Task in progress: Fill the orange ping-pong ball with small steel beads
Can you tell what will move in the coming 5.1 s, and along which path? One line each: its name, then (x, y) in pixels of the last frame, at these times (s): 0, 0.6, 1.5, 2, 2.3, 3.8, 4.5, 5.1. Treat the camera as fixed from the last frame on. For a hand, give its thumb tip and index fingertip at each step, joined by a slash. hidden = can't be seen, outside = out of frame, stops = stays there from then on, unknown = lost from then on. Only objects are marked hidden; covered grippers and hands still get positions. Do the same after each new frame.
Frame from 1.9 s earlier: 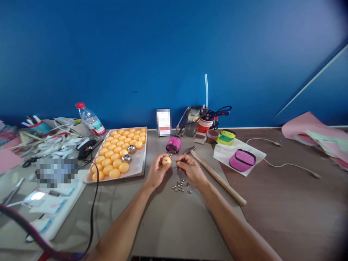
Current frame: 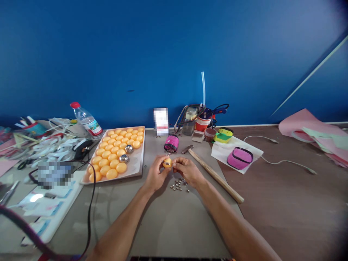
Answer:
right hand: (172, 164)/(173, 165) (172, 164)/(174, 165) (173, 166)/(174, 165) (176, 164)/(176, 164) stops

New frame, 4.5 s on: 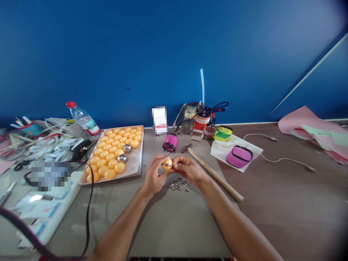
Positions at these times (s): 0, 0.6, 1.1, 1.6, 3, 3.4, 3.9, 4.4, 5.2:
orange ping-pong ball: (167, 164) (168, 164) (168, 165) (166, 163) (161, 159) (162, 160) (165, 160) stops
left hand: (171, 170)/(170, 159) (171, 170)/(169, 160) (171, 169)/(171, 160) (171, 166)/(168, 157) (165, 161)/(161, 155) (166, 161)/(162, 155) (168, 164)/(165, 156) (169, 166)/(166, 157) (169, 167)/(166, 157)
right hand: (174, 166)/(174, 165) (176, 165)/(175, 165) (172, 165)/(174, 166) (178, 160)/(179, 160) (177, 162)/(174, 164) (181, 155)/(177, 158) (179, 156)/(177, 156) (176, 161)/(176, 160) (174, 164)/(174, 163)

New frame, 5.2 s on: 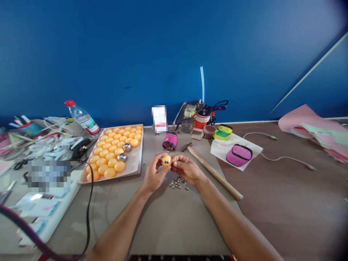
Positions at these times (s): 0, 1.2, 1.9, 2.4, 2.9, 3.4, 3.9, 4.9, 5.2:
left hand: (169, 166)/(166, 156) (169, 166)/(167, 157) (169, 167)/(168, 158) (170, 167)/(169, 158) (169, 164)/(166, 155) (160, 158)/(162, 155) (165, 160)/(163, 151) (166, 164)/(165, 154) (166, 164)/(165, 155)
right hand: (174, 163)/(174, 162) (173, 164)/(173, 163) (171, 165)/(173, 164) (170, 164)/(174, 164) (176, 160)/(177, 157) (180, 161)/(176, 159) (182, 157)/(177, 154) (195, 156)/(194, 152) (198, 155)/(197, 154)

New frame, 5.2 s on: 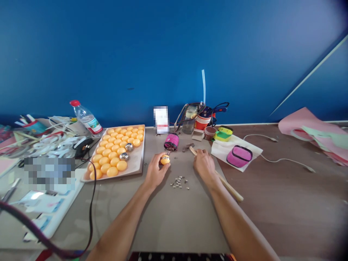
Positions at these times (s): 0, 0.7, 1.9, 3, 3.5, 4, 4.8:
wooden-handled hammer: (213, 170) (197, 171) (190, 171) (192, 172) stops
right hand: (199, 156)/(197, 154) (181, 160)/(180, 158) (178, 164)/(180, 168) (179, 163)/(181, 167) (180, 164)/(182, 167) (181, 160)/(185, 165) (180, 162)/(181, 165)

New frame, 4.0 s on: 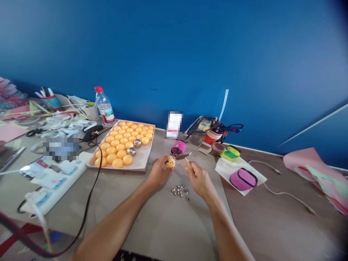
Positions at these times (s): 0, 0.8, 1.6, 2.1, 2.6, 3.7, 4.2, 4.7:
wooden-handled hammer: (203, 183) (201, 183) (216, 184) stops
right hand: (188, 168)/(189, 174) (185, 170)/(185, 173) (201, 167)/(201, 164) (200, 167)/(200, 164) (184, 174)/(181, 173) (185, 174)/(183, 174) (188, 168)/(187, 168) (185, 164)/(184, 163)

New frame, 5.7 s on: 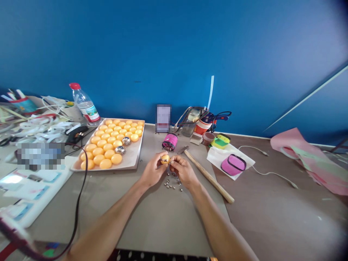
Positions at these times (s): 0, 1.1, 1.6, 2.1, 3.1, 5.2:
orange ping-pong ball: (165, 159) (166, 160) (166, 160) (167, 160) (166, 162) (154, 166)
left hand: (169, 163)/(168, 154) (167, 164)/(170, 153) (167, 164)/(170, 153) (167, 165)/(171, 153) (167, 165)/(170, 154) (159, 118)/(156, 121)
right hand: (171, 162)/(171, 162) (172, 163)/(172, 164) (173, 163)/(172, 164) (172, 163)/(173, 164) (170, 164)/(172, 164) (189, 148)/(185, 154)

